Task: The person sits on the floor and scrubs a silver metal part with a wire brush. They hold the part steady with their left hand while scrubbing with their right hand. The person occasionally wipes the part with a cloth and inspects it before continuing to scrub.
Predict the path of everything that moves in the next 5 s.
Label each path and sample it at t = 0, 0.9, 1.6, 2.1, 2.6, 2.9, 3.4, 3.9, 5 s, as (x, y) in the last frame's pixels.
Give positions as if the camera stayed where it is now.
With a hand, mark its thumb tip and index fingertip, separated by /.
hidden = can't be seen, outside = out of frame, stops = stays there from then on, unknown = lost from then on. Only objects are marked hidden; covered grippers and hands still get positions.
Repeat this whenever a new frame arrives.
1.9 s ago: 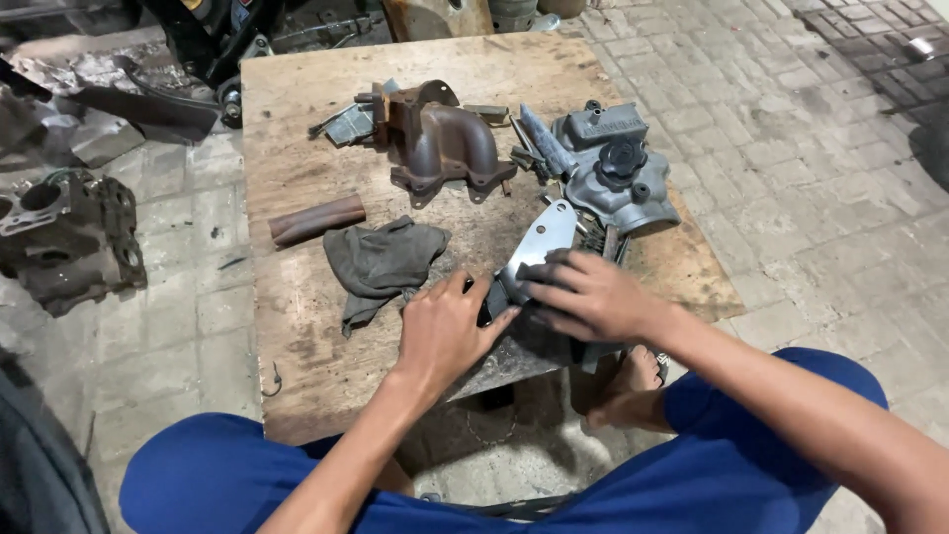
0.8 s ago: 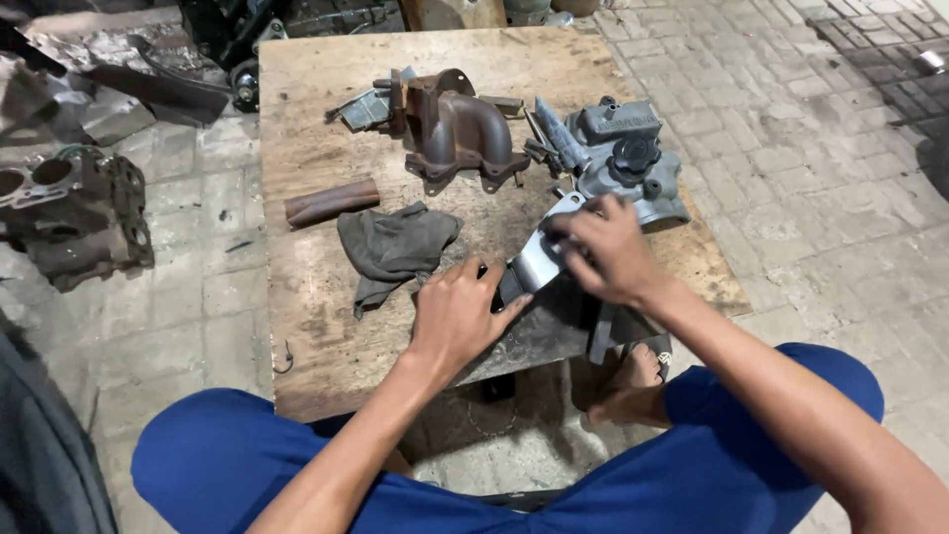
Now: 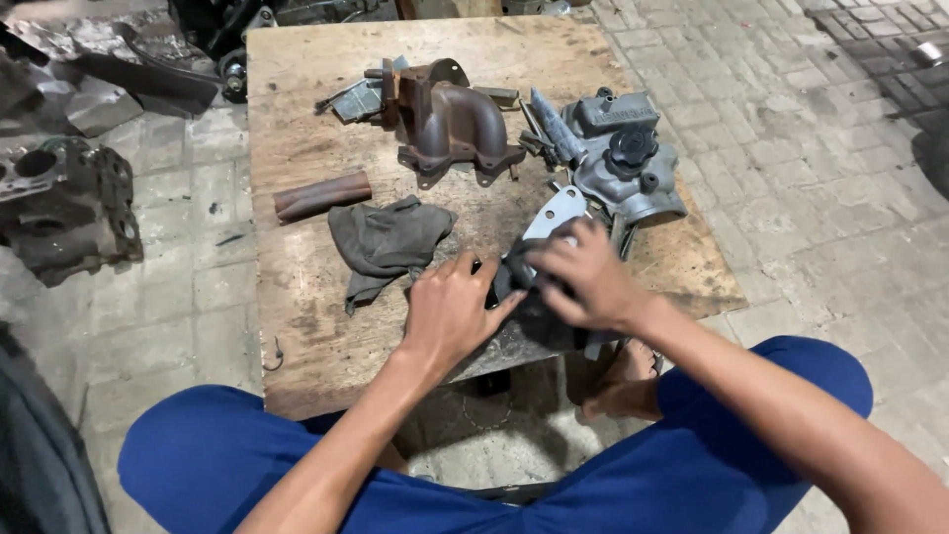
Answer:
silver metal bracket with holes: (544, 230) (533, 251) (539, 241) (544, 242) (543, 236) (538, 246) (543, 245) (547, 246) (560, 257)
dark abrasive scrubbing pad: (523, 263) (547, 234) (555, 253) (561, 241) (538, 269) (564, 252) (570, 264) (586, 244) (604, 236)
right hand: (542, 282)/(530, 264) (544, 256)/(535, 235) (550, 276)/(535, 252) (560, 266)/(546, 240) (549, 294)/(535, 269) (559, 272)/(543, 248) (573, 283)/(564, 260) (585, 268)/(580, 244) (591, 250)/(587, 236)

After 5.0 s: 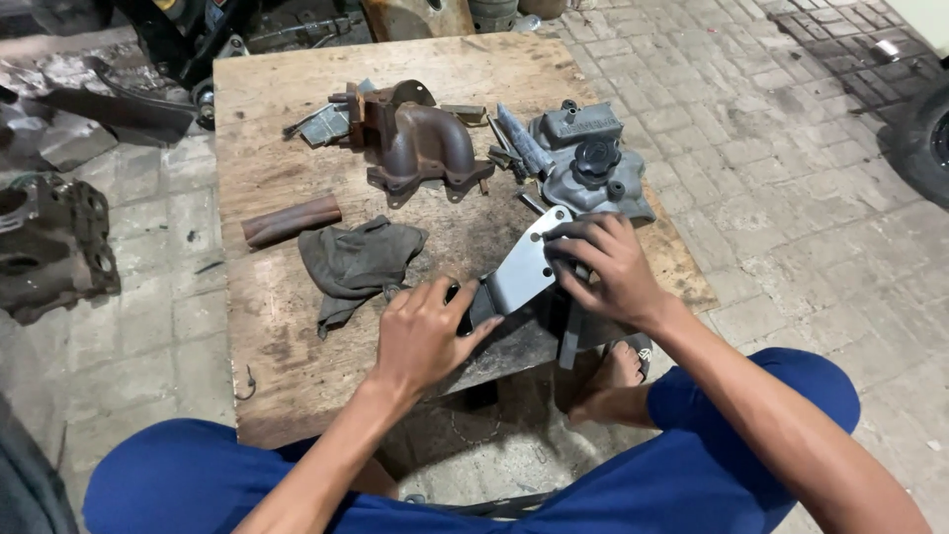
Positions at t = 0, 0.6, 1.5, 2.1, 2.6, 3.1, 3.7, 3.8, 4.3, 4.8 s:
silver metal bracket with holes: (525, 268) (527, 265) (513, 264) (509, 259) (509, 244) (505, 271) (511, 263) stops
dark abrasive scrubbing pad: (565, 246) (595, 239) (545, 256) (548, 240) (510, 278) (511, 239) (549, 219) (530, 242) (566, 250) (537, 252)
right hand: (553, 260)/(549, 247) (583, 246)/(580, 243) (536, 269)/(535, 258) (539, 250)/(536, 237) (510, 285)/(498, 274) (504, 250)/(497, 232) (539, 230)/(534, 201) (530, 259)/(520, 239) (555, 252)/(555, 239) (533, 262)/(535, 260)

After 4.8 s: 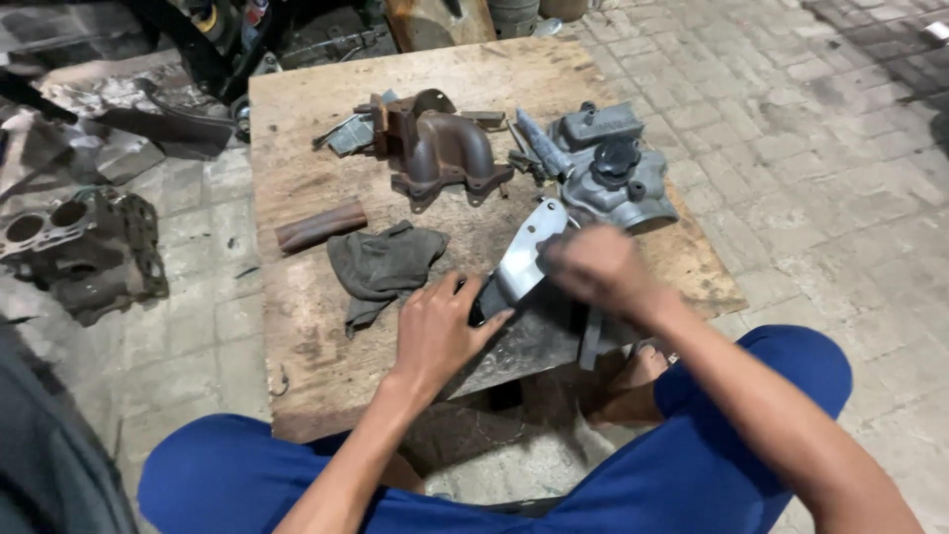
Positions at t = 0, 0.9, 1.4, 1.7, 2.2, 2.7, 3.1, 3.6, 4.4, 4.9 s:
dark abrasive scrubbing pad: (555, 251) (510, 291) (549, 241) (523, 285) (548, 240) (510, 294) (509, 295) (536, 243) (535, 254) (513, 280)
right hand: (551, 261)/(553, 259) (515, 336)/(501, 291) (547, 264)/(544, 224) (521, 306)/(507, 273) (542, 267)/(539, 225) (512, 332)/(499, 285) (509, 323)/(499, 282) (528, 269)/(524, 227) (525, 279)/(519, 242) (507, 311)/(497, 272)

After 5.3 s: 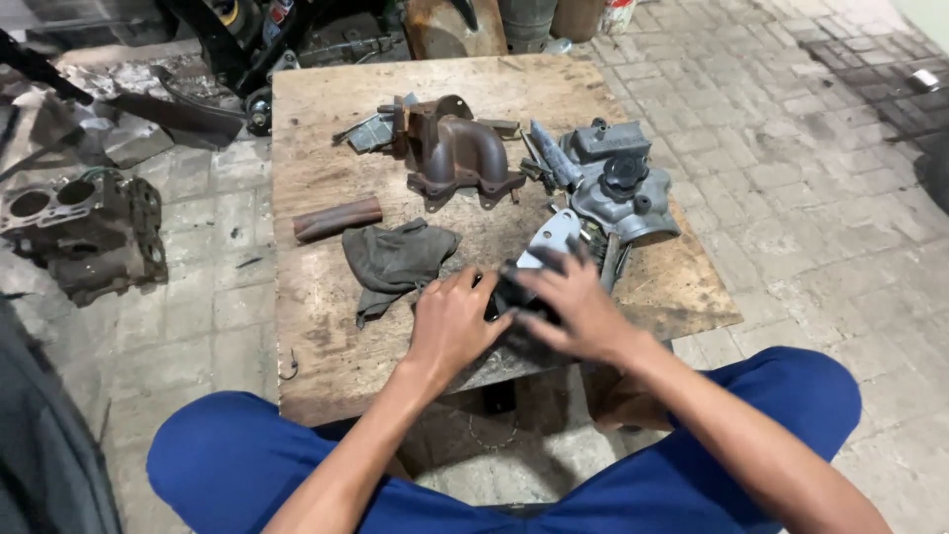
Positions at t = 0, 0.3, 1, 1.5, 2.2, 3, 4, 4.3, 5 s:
silver metal bracket with holes: (541, 248) (542, 249) (545, 250) (525, 276) (531, 269) (526, 274) (544, 251) (535, 266) (534, 264)
dark abrasive scrubbing pad: (522, 289) (529, 281) (525, 278) (546, 251) (535, 262) (546, 249) (522, 291) (548, 276) (555, 270)
right hand: (519, 321)/(508, 280) (522, 315)/(511, 276) (514, 316)/(507, 275) (534, 277)/(529, 235) (525, 294)/(519, 252) (539, 274)/(540, 228) (510, 334)/(507, 280) (528, 320)/(525, 261) (534, 319)/(533, 260)

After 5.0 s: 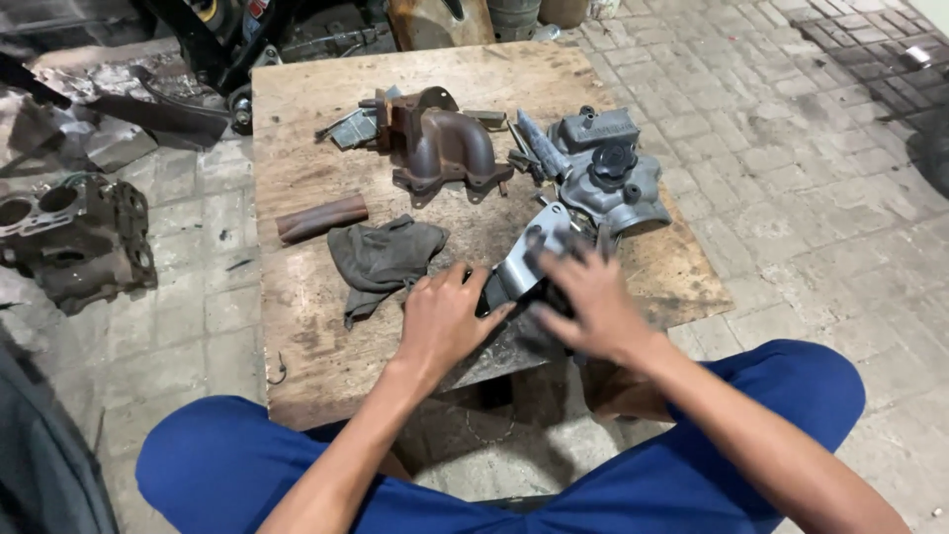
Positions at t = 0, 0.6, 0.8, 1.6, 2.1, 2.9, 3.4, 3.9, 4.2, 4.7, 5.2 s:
silver metal bracket with holes: (526, 257) (528, 257) (530, 253) (537, 245) (530, 260) (525, 259) (536, 238) (532, 256) stops
dark abrasive scrubbing pad: (547, 263) (554, 242) (542, 254) (528, 265) (559, 224) (555, 232) (521, 267) (566, 222) (575, 218) (557, 250) (572, 230)
right hand: (527, 312)/(524, 252) (542, 277)/(540, 232) (531, 292)/(528, 245) (513, 312)/(508, 261) (550, 250)/(551, 204) (531, 260)/(532, 207) (513, 310)/(508, 264) (551, 247)/(551, 198) (559, 242)/(560, 197) (539, 288)/(539, 242) (561, 256)/(558, 216)

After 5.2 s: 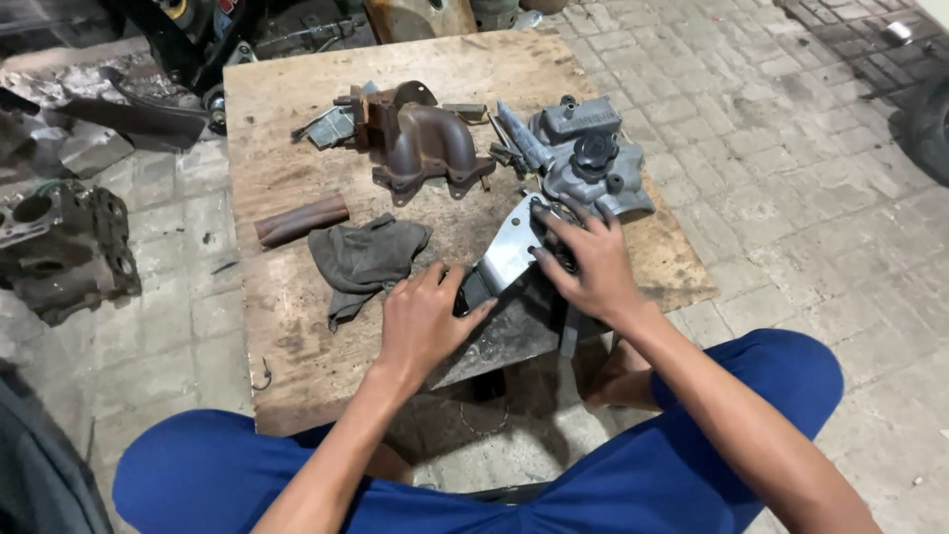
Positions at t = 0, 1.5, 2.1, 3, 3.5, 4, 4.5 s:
dark abrasive scrubbing pad: (550, 227) (525, 244) (525, 244) (517, 241) (522, 240) (522, 239) (531, 246)
right hand: (540, 254)/(536, 214) (517, 309)/(509, 248) (521, 272)/(512, 225) (507, 299)/(499, 258) (515, 306)/(504, 259) (518, 307)/(507, 260) (523, 263)/(514, 244)

